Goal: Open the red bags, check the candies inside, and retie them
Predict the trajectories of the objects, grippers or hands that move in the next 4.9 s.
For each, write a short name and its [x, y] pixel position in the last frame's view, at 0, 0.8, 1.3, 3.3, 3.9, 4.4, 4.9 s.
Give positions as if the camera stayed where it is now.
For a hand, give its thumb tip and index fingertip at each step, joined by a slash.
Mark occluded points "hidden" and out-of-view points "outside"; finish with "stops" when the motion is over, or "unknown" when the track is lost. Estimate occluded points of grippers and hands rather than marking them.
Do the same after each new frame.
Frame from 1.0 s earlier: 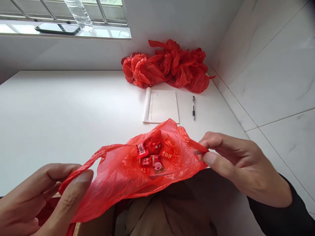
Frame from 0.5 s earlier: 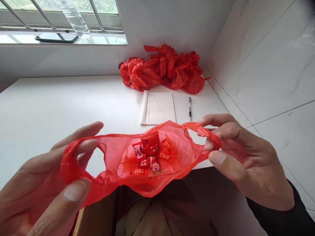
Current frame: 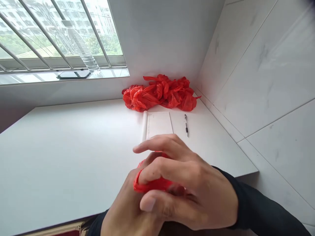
red plastic bag of candies: [153, 177] [149, 191] [154, 198] outside outside hidden hidden
left hand: [173, 177]/[175, 184] [154, 194]/[157, 181] [143, 201]/[137, 169] outside/[110, 230] outside outside [58, 156]/[58, 151]
right hand: [148, 198]/[145, 181] [156, 166]/[147, 158] [157, 173]/[151, 169] unknown

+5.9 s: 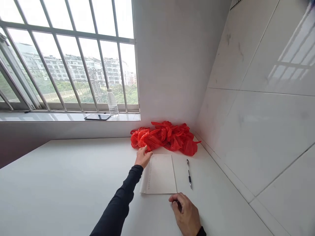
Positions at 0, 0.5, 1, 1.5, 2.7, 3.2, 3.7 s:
red plastic bag of candies: [147, 140] [149, 137] [150, 137] [157, 224] [145, 231] [143, 230] outside
left hand: [151, 150]/[148, 145] [154, 147]/[152, 143] [156, 141]/[155, 137] [134, 208]/[140, 187] [111, 219]/[107, 216] [97, 218]/[101, 218] outside
right hand: [177, 199]/[171, 202] [176, 199]/[171, 200] [178, 199]/[172, 201] [182, 198]/[179, 188] [181, 204]/[181, 205] [188, 192]/[188, 183] outside

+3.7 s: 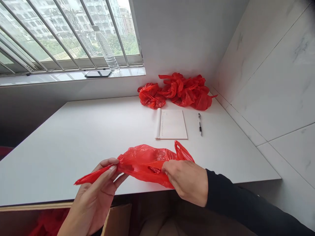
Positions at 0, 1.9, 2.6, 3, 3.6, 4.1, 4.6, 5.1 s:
red plastic bag of candies: [148, 165] [151, 174] [152, 172] [148, 169] [157, 158] [151, 172] [148, 172] [154, 170]
left hand: [115, 164]/[119, 163] [134, 161]/[139, 157] [134, 159]/[139, 155] [131, 166]/[129, 160] [111, 143]/[124, 153] [155, 142]/[145, 169] [149, 158]/[149, 157] [137, 158]/[151, 144]
right hand: [169, 172]/[168, 179] [177, 170]/[168, 166] unknown

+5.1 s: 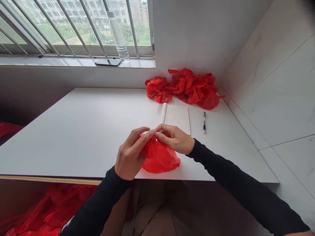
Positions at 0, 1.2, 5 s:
left hand: [143, 144]/[158, 131] [142, 157]/[139, 147] [130, 122]/[130, 122]
right hand: [154, 137]/[153, 139] [174, 139]/[176, 133] unknown

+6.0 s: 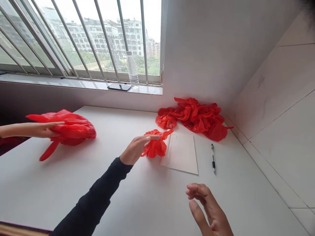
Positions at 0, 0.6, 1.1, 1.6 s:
red plastic bag of candies: [155, 145] [154, 195] [149, 206] [151, 207]
left hand: [151, 138]/[160, 139] [155, 197]/[151, 188] [130, 188]/[131, 190] [125, 186]/[125, 185]
right hand: [191, 199]/[186, 188] [170, 173]/[164, 163] [176, 184]/[174, 187] [184, 180]/[184, 183]

